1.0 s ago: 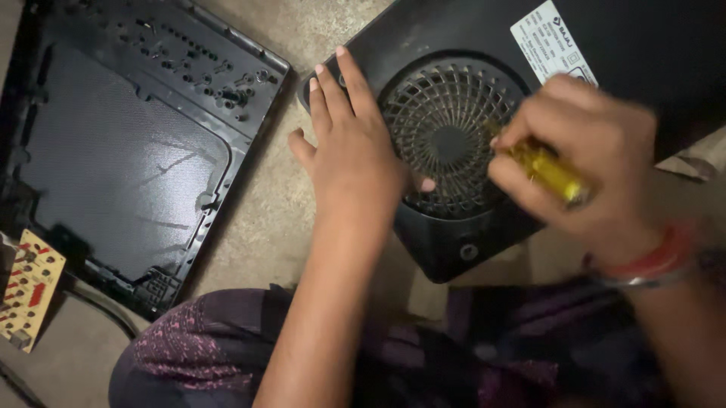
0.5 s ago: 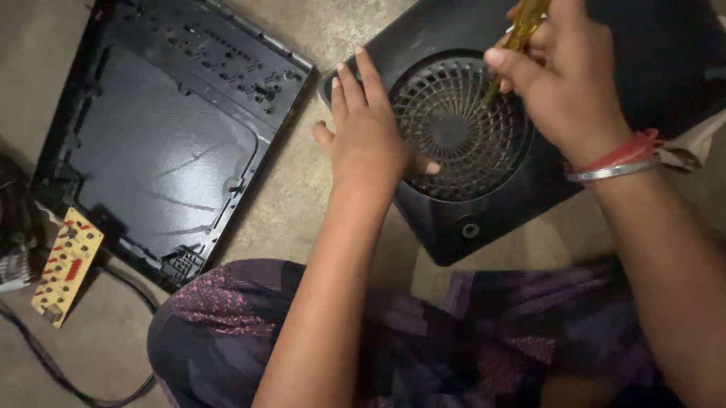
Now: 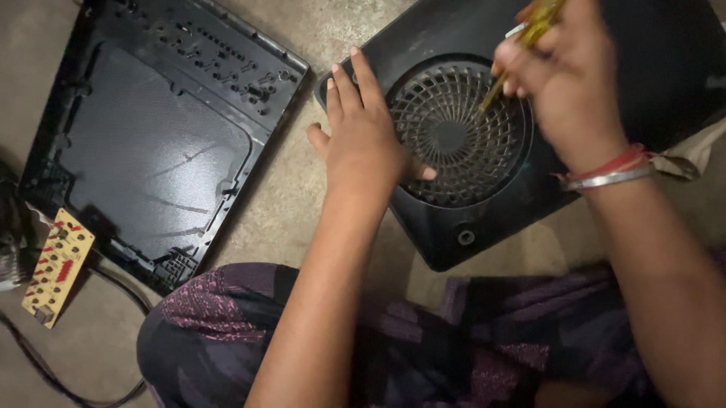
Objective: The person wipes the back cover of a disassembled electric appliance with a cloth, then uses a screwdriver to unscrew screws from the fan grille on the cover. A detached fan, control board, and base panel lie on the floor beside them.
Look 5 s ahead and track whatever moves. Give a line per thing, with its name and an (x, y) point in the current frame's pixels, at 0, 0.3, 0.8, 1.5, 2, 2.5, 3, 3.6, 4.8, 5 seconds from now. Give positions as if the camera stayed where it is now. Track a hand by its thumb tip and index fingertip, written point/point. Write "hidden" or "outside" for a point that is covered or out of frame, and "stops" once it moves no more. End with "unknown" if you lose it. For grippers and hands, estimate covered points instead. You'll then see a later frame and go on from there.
yellow screwdriver: (523, 45) (537, 39) (519, 48) (518, 50) (566, 46) (606, 130) (576, 102) (502, 175) (453, 215) (439, 214)
left hand: (432, 180)/(350, 50) (430, 177)/(351, 48) (431, 178)/(349, 48) (431, 175)/(348, 48) (482, 145)/(465, 102) (449, 165)/(440, 110) (386, 64)/(383, 58) (422, 176)/(342, 55) (424, 167)/(344, 50) (425, 168)/(345, 47)
right hand: (508, 44)/(524, 18) (529, 27)/outside (498, 55)/(517, 22) (498, 49)/(513, 26) (554, 40)/(575, 16) (572, 127)/(602, 103) (543, 102)/(561, 89) (477, 167)/(489, 162) (441, 214)/(439, 212) (434, 225)/(421, 215)

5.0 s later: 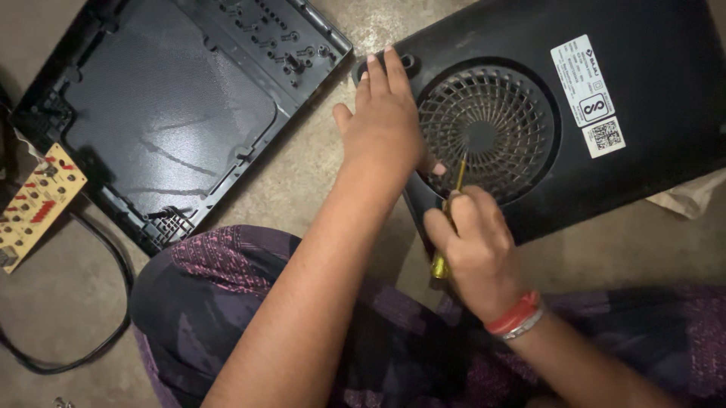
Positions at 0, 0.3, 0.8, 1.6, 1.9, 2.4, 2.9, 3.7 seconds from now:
yellow screwdriver: (450, 218) (494, 205) (587, 158) (527, 201) (527, 198) (483, 203) (562, 141) (595, 124)
left hand: (436, 175)/(382, 44) (439, 175)/(383, 45) (436, 176)/(382, 46) (438, 176)/(384, 47) (439, 175)/(384, 46) (437, 174)/(385, 46) (434, 176)/(384, 45) (382, 70)/(373, 67)
right hand: (442, 228)/(433, 215) (472, 194)/(481, 190) (550, 142)/(571, 137) (507, 191)/(524, 188) (503, 186)/(520, 183) (466, 183)/(484, 182) (562, 124)/(559, 134) (565, 118)/(589, 103)

